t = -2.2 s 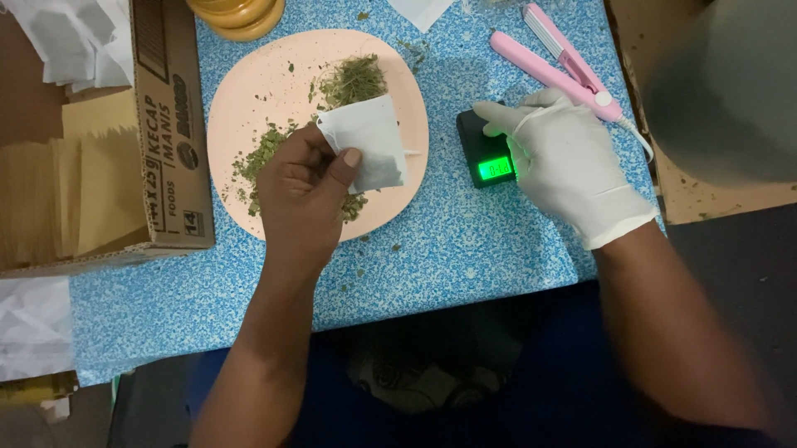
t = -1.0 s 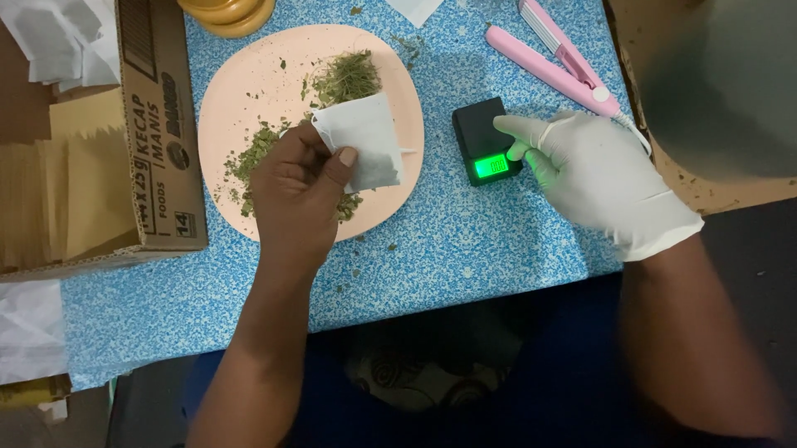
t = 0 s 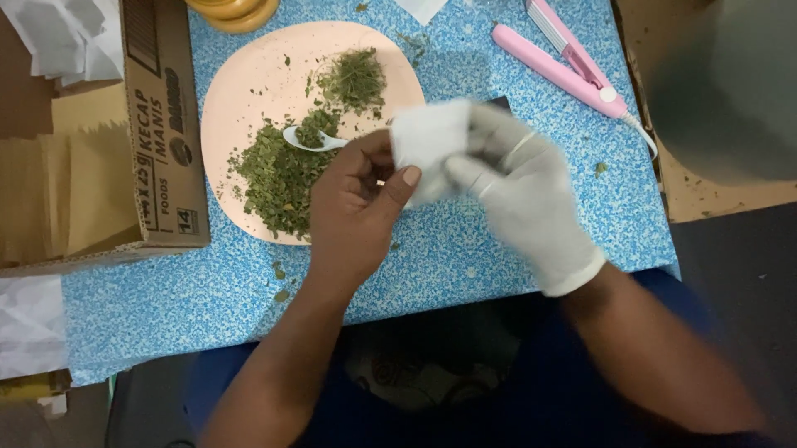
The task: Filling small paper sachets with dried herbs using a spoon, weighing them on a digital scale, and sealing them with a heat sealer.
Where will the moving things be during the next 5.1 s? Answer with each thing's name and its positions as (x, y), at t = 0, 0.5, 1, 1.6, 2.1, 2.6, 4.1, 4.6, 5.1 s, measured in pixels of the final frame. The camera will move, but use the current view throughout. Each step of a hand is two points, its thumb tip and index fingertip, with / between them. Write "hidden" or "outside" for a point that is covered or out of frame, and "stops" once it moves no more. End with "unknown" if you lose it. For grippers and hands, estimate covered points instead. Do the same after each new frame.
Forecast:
white paper sachet: (431, 149) (516, 87) (498, 111) (495, 116) stops
left hand: (412, 172)/(402, 135) (382, 160)/(377, 126) (381, 161)/(379, 129) (379, 159)/(377, 127) (378, 161)/(376, 127) (379, 160)/(377, 128) (382, 161)/(381, 130) (376, 159)/(375, 130) (373, 156)/(372, 128)
right hand: (446, 168)/(444, 107) (527, 103)/(523, 42) (518, 124)/(506, 71) (556, 92)/(563, 50) (562, 83)/(568, 48) (561, 84)/(564, 51) (560, 86)/(566, 50) (533, 82)/(521, 46) (514, 85)/(505, 34)

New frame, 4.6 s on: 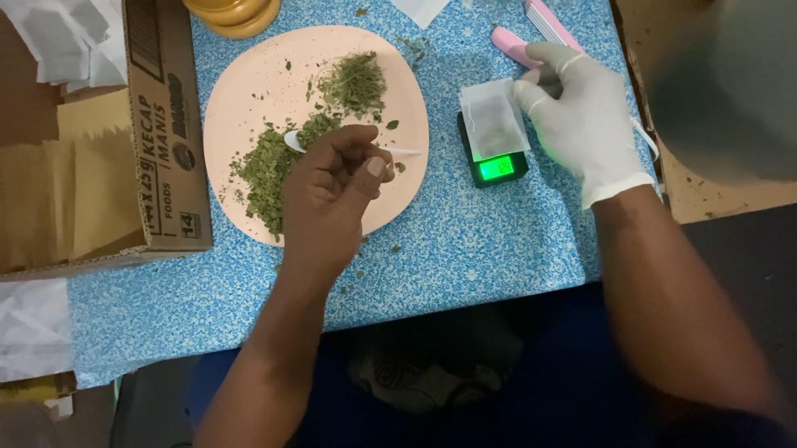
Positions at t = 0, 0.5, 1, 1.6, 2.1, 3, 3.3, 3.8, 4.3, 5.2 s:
white paper sachet: (493, 119) (494, 119) (478, 137) (405, 166) (385, 160) (381, 159) (379, 157) (388, 160) (390, 163) (457, 144)
left hand: (375, 162)/(374, 133) (372, 160)/(371, 132) (402, 175)/(393, 133) (391, 171)/(389, 164) (370, 163)/(368, 155) (366, 164)/(363, 151) (364, 160)/(362, 157) (374, 165)/(370, 151) (377, 167)/(377, 150) (425, 179)/(417, 149)
right hand: (530, 84)/(519, 48) (512, 87)/(502, 37) (502, 118)/(496, 61) (509, 130)/(493, 80) (521, 143)/(484, 102) (513, 141)/(484, 102) (545, 130)/(517, 95) (539, 151)/(511, 119) (538, 150)/(507, 117) (484, 152)/(479, 87)

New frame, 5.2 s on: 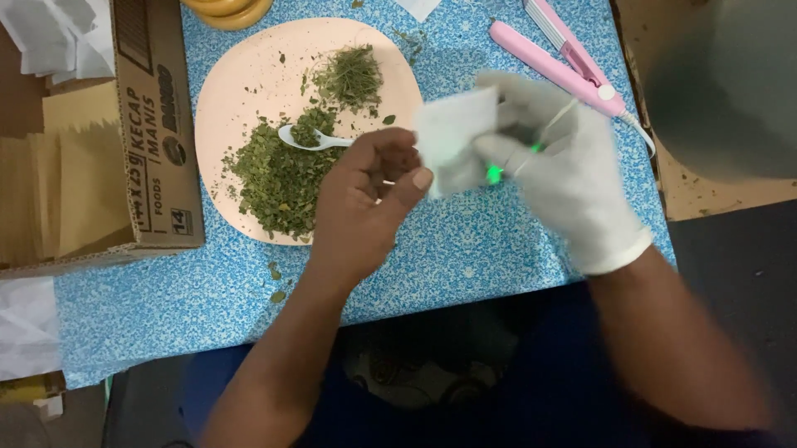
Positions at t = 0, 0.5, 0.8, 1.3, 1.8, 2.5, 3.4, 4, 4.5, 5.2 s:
white paper sachet: (456, 139) (502, 100) (498, 106) (493, 105) stops
left hand: (423, 174)/(415, 143) (399, 165)/(397, 135) stops
right hand: (483, 147)/(479, 80) (521, 110)/(507, 48) (511, 115)/(505, 48) (513, 104)/(506, 31) (518, 102)/(506, 30) (527, 95)/(532, 42) (535, 86)/(531, 43) stops

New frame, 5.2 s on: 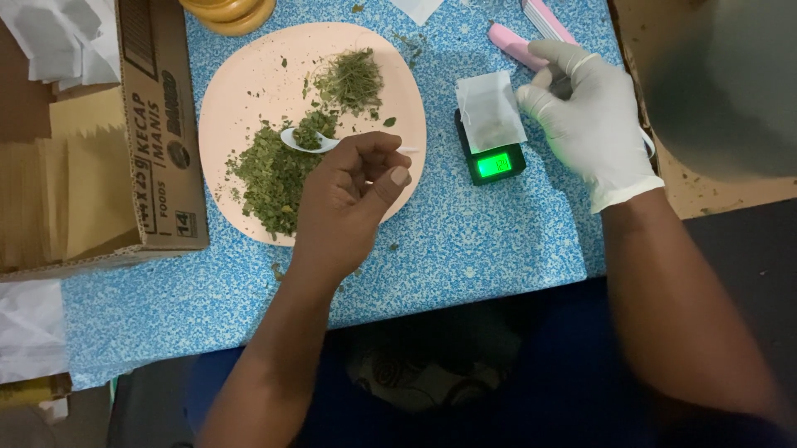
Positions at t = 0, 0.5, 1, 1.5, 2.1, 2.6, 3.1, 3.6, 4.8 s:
white paper sachet: (489, 112) (487, 115) (434, 120) (211, 150) (168, 147) (188, 141) (195, 139) (206, 139) (214, 136)
white plastic spoon: (333, 143) (333, 143) (333, 143) (333, 143) (355, 138) (342, 136) (360, 107) (355, 93) (354, 106)
left hand: (401, 173)/(397, 142) (311, 137)/(313, 123) (154, 142)/(116, 106) (205, 160)/(202, 149) (120, 164)/(150, 152) (143, 153)/(164, 163) (157, 150)/(173, 148) (166, 150)/(180, 147) (179, 146)/(189, 142)
right hand: (529, 93)/(525, 49) (498, 78)/(483, 50) (460, 93)/(437, 47) (227, 108)/(166, 48) (362, 143)/(373, 131) (359, 140)/(354, 125) (381, 99)/(393, 112) (403, 86)/(399, 98) (369, 100)/(368, 97)

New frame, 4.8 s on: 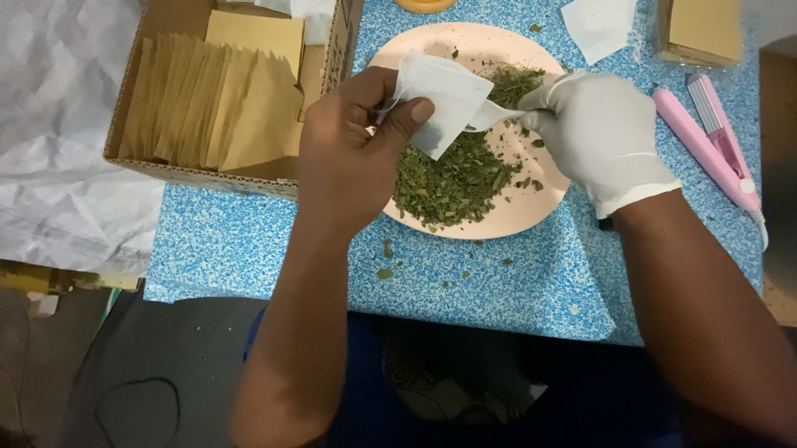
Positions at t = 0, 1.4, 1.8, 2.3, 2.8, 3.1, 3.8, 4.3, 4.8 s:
white paper sachet: (440, 102) (436, 101) (433, 103) (432, 102) (432, 102) (433, 105) (473, 146) stops
white plastic spoon: (509, 113) (503, 107) (489, 113) (500, 112) (503, 118) (507, 116) (589, 86) (587, 88) (579, 99)
left hand: (423, 101)/(421, 100) (418, 101)/(415, 101) (414, 100)/(414, 98) (415, 101)/(409, 102) (416, 100)/(412, 98) (419, 105)/(402, 120) (458, 137)/(424, 158) (462, 140)/(429, 164) (462, 142)/(439, 166)
right hand: (529, 113)/(524, 110) (517, 108)/(513, 107) (498, 111)/(495, 107) (511, 112)/(510, 108) (517, 119)/(516, 117) (518, 117)/(516, 115) (613, 86)/(604, 72) (603, 89)/(601, 80) (604, 94)/(592, 101)

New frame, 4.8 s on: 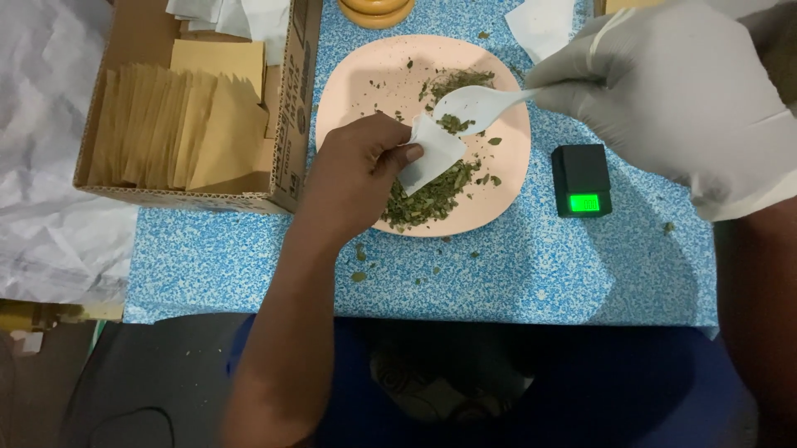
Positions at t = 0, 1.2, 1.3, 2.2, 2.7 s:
white paper sachet: (428, 152) (428, 141) (425, 137) (427, 126) (459, 135)
white plastic spoon: (512, 97) (477, 90) (487, 72) hidden hidden
left hand: (415, 145)/(396, 168) (405, 130)/(402, 155) (402, 127)/(387, 158) (407, 112)/(396, 99) (435, 121)/(432, 111)
right hand: (533, 91)/(527, 99) (555, 48)/(563, 102) (516, 46)/(547, 96) (470, 133)/(452, 114) (465, 148)/(464, 143)

